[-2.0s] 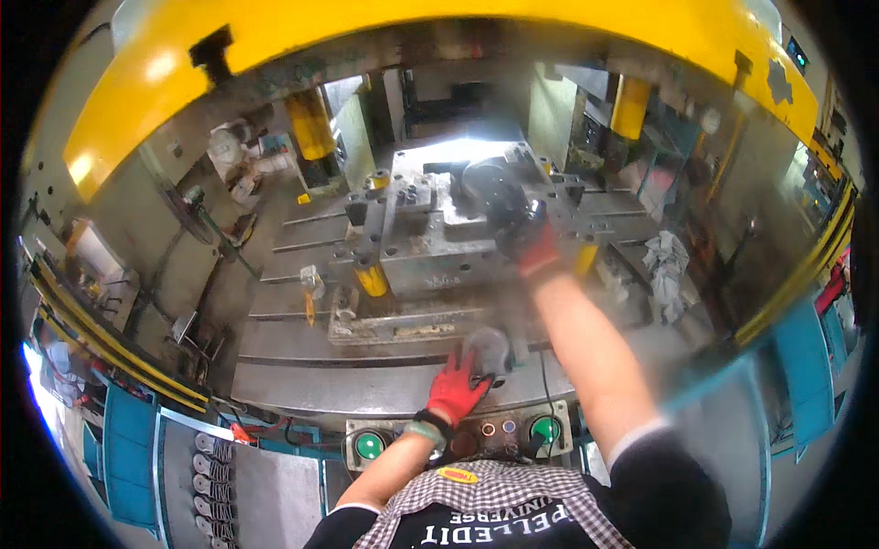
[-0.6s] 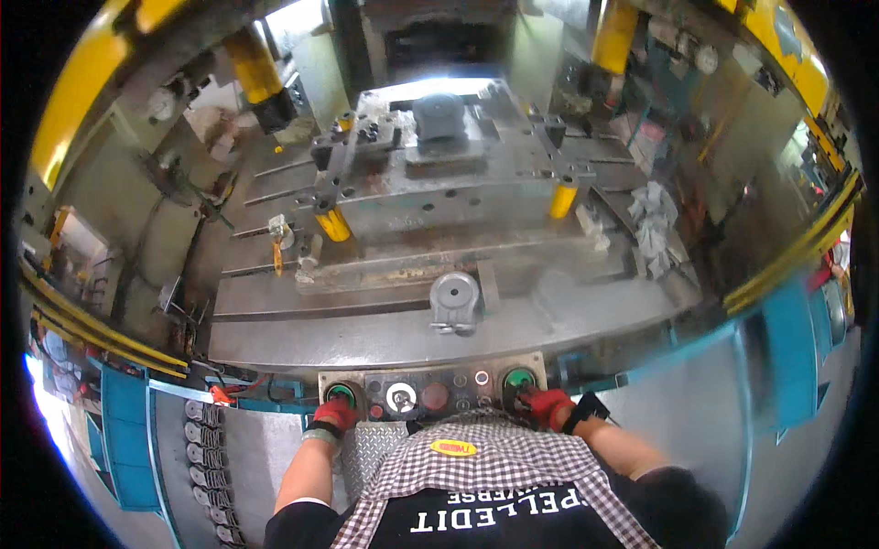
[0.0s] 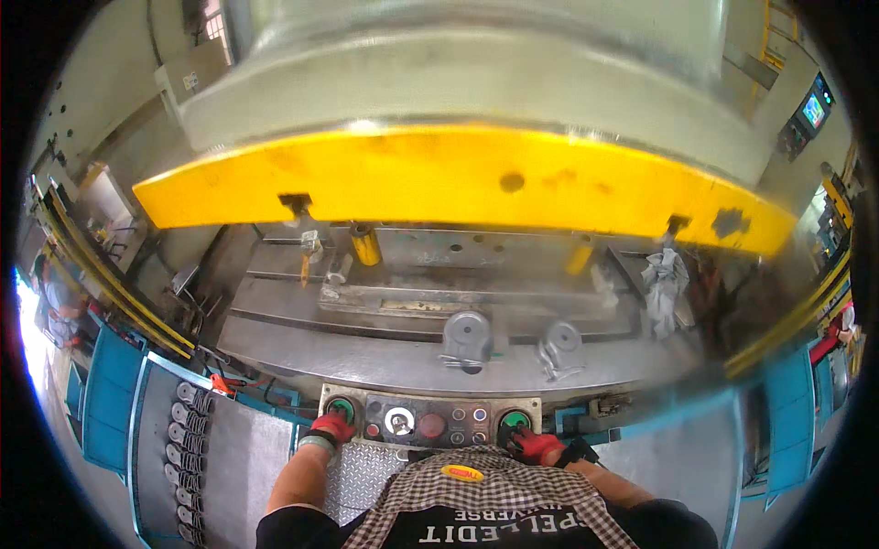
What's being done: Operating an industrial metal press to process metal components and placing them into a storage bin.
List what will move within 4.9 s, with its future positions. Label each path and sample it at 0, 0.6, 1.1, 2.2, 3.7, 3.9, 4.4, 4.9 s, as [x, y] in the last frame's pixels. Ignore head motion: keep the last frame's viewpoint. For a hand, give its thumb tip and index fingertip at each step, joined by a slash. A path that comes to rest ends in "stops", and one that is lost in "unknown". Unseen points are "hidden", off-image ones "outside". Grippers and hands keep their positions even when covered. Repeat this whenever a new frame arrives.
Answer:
round stamped metal bracket: [480, 170] [480, 170] [473, 155] [418, 339] stops
round stamped metal bracket: [560, 344] [560, 344] [560, 344] [571, 335] [479, 168] [479, 168] [479, 168] hidden
left hand: [357, 429]/[342, 411] [397, 350]/[394, 355] [496, 180]/[468, 149] [432, 365]/[417, 334] [366, 435]/[352, 414] stops
right hand: [510, 451]/[512, 435] [511, 449]/[514, 436] [551, 425]/[541, 418] [597, 357]/[577, 345] [514, 434]/[518, 420] [513, 450]/[519, 433] stops

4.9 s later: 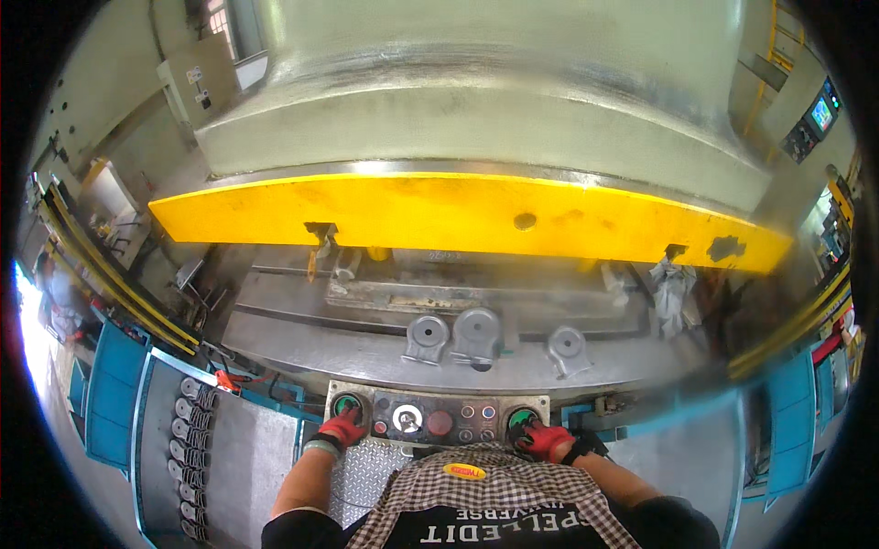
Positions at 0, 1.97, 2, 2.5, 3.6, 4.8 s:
round stamped metal bracket: [567, 349] [572, 299] [567, 283] [497, 160] [491, 164] [489, 161]
left hand: [369, 430]/[355, 408] [440, 359]/[428, 327] [442, 361]/[432, 329] [411, 366]/[395, 335] [360, 395]/[349, 377] [369, 426]/[354, 407]
right hand: [520, 446]/[523, 431] [615, 336]/[587, 318] [615, 325]/[586, 306] [497, 164]/[497, 143] [530, 170]/[486, 170] [519, 443]/[520, 430]

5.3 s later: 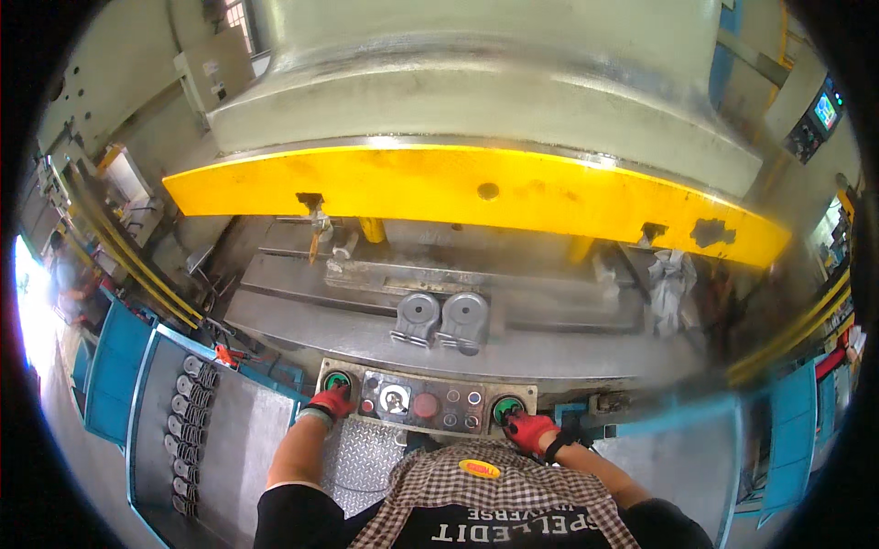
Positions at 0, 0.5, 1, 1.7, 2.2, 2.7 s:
round stamped metal bracket: [481, 150] [481, 150] [481, 150] [481, 150] [474, 141] [451, 227]
left hand: [356, 405]/[346, 383] [429, 356]/[426, 326] [458, 349]/[461, 323] [488, 213]/[476, 178] [491, 158]/[472, 134] [430, 248]/[443, 234]
right hand: [506, 430]/[510, 421] [536, 421]/[534, 414] [554, 464]/[551, 458] [548, 477]/[543, 481] [508, 548]/[497, 546] [535, 531]/[523, 529]

